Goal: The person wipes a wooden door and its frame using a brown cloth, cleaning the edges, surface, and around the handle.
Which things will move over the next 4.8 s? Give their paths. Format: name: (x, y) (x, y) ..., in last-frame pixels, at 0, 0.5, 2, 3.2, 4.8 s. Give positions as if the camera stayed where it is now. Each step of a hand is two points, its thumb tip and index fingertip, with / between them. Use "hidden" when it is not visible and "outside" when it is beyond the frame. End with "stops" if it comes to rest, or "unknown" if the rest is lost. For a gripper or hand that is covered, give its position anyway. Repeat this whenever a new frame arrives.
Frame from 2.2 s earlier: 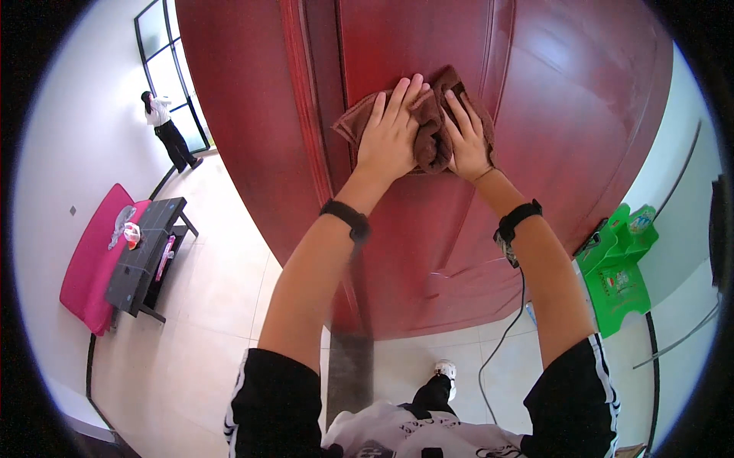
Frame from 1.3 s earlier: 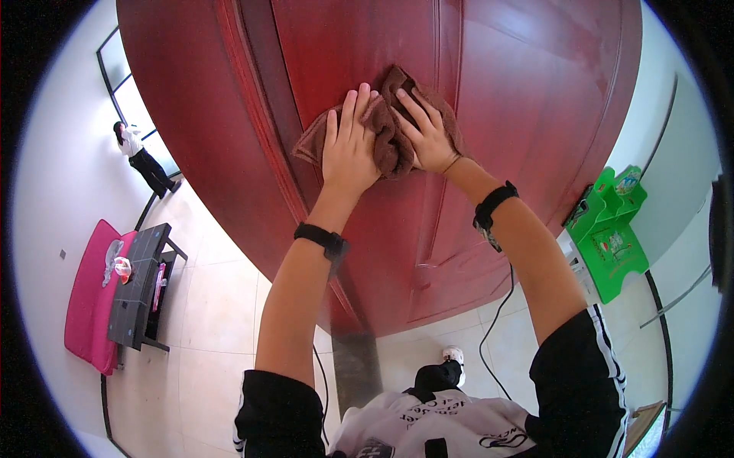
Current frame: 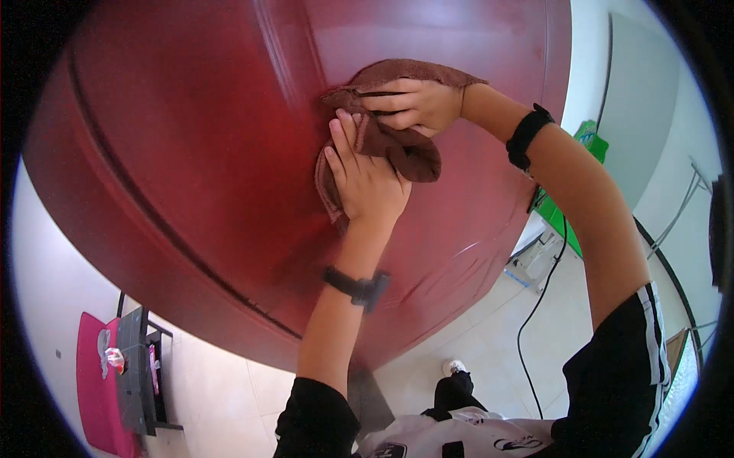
brown cloth: (388, 135) (447, 85) (502, 181) (346, 256) (390, 278)
left hand: (400, 153)/(356, 117) (458, 105)/(429, 68) (494, 219)/(494, 201) (342, 269)/(332, 257) (353, 261)/(349, 244)
right hand: (402, 128)/(377, 125) (451, 78)/(437, 62) (520, 135)/(511, 129) (358, 252)/(351, 223) (412, 271)/(398, 251)

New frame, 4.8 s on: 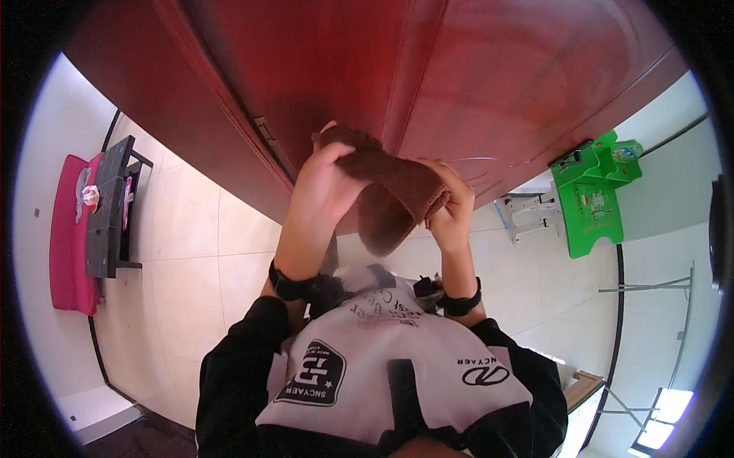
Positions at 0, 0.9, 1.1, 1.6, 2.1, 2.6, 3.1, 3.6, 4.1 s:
brown cloth: (388, 189) (388, 227) (380, 240) (383, 231) (391, 226) (384, 235) (387, 234) (399, 222) (384, 212)
left hand: (348, 148)/(350, 124) (381, 234)/(382, 214) (368, 221)/(374, 210) (367, 208)/(380, 195) (373, 200)/(390, 185) (368, 213)/(383, 195) (354, 211)/(375, 195) (308, 210)/(325, 194) (280, 183)/(293, 156)
right hand: (420, 193)/(413, 161) (400, 217)/(405, 202) (394, 225)/(399, 204) (395, 218)/(403, 208) (402, 206)/(407, 202) (395, 214)/(400, 203) (415, 207)/(419, 198) (471, 198)/(471, 192) (463, 197)/(458, 191)

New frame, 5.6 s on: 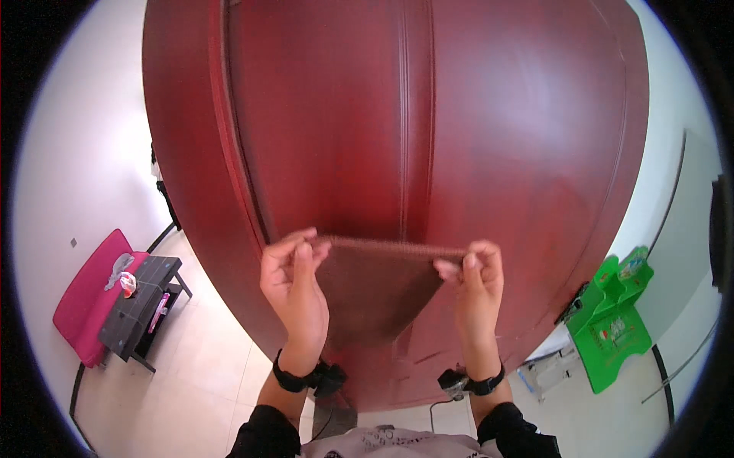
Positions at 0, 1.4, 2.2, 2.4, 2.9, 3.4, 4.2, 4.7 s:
brown cloth: (374, 286) (350, 149) (405, 175) (370, 197) (343, 181) (343, 123) (368, 197) (354, 236)
left hand: (302, 247)/(303, 242) (316, 74)/(309, 32) (311, 114)/(296, 104) (292, 109)/(291, 107) (256, 69)/(259, 70) (328, 49)/(310, 1) (345, 141)/(329, 99) (344, 209)/(332, 168)
right hand: (469, 256)/(466, 247) (344, 69)/(342, 31) (419, 14)/(395, 7) (434, 57)/(425, 50) (427, 61)/(424, 64) (346, 30)/outside (365, 120)/(367, 76) (369, 199)/(375, 159)

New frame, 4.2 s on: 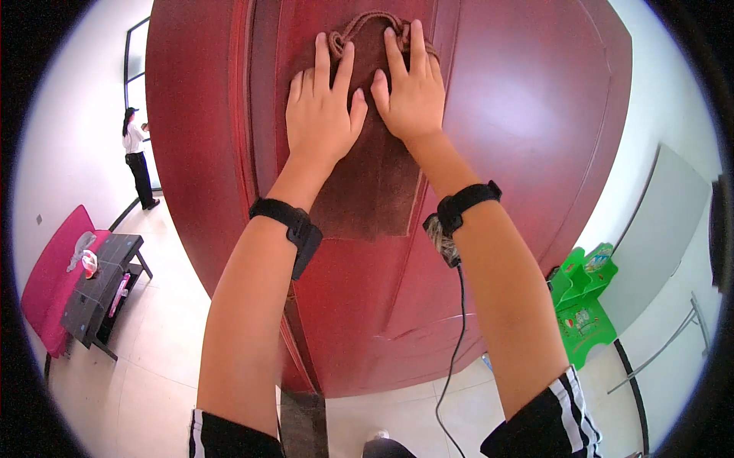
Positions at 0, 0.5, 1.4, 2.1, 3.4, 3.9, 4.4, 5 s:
brown cloth: (369, 143) (350, 183) (408, 160) (485, 127) (503, 190) (545, 159) (537, 172) (514, 240)
left hand: (355, 87)/(351, 43) (341, 155)/(339, 109) (397, 129)/(385, 83) (495, 70)/(483, 21) (487, 172)/(489, 137) (547, 133)/(558, 105) (551, 138)/(561, 106) (522, 227)/(533, 206)
right hand: (376, 72)/(388, 33) (367, 148)/(380, 109) (415, 103)/(406, 65) (507, 55)/(509, 18) (506, 148)/(506, 123) (563, 117)/(569, 96) (556, 140)/(570, 123) (528, 222)/(544, 206)

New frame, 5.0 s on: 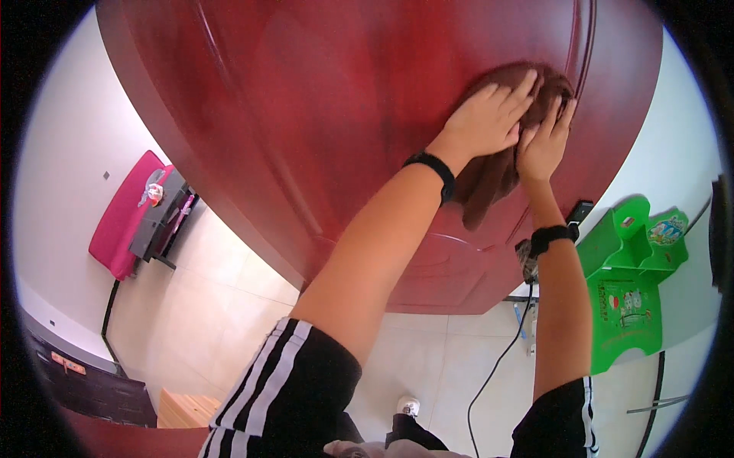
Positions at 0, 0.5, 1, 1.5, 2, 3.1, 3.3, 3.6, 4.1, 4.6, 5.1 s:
brown cloth: (505, 143) (398, 210) (118, 324) hidden hidden hidden hidden outside hidden (124, 441) hidden
left hand: (515, 124)/(528, 90) (378, 205)/(396, 180) (133, 348)/(109, 345) unknown
right hand: (534, 121)/(556, 97) (431, 215)/(442, 182) (132, 302)/(111, 288) unknown

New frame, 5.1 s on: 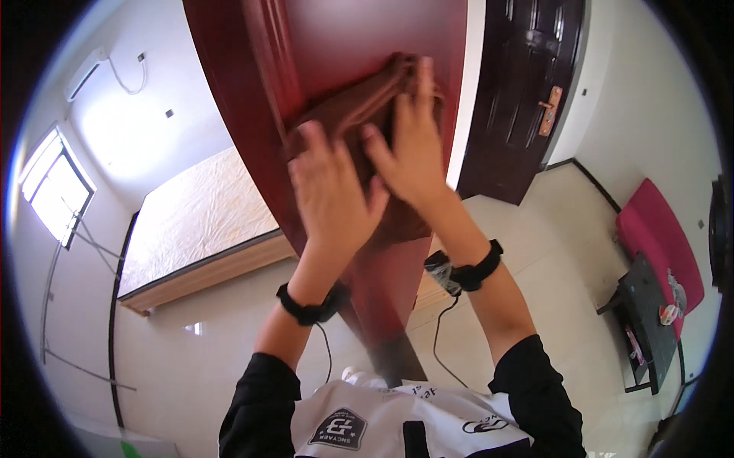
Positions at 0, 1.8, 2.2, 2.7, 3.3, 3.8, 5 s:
brown cloth: (365, 143) (293, 213) (290, 193) (315, 244) (320, 233) (288, 197) (291, 217)
left hand: (370, 182)/(325, 137) (295, 240)/(297, 204) (280, 228)/(300, 197) (308, 265)/(322, 242) (308, 280)/(310, 247) (287, 254)/(284, 229) (303, 257)/(301, 234)
right hand: (365, 135)/(396, 91) (273, 227)/(301, 191) (265, 201)/(292, 169) (306, 246)/(330, 233) (297, 239)/(305, 219) (268, 204)/(272, 187) (267, 223)/(269, 205)

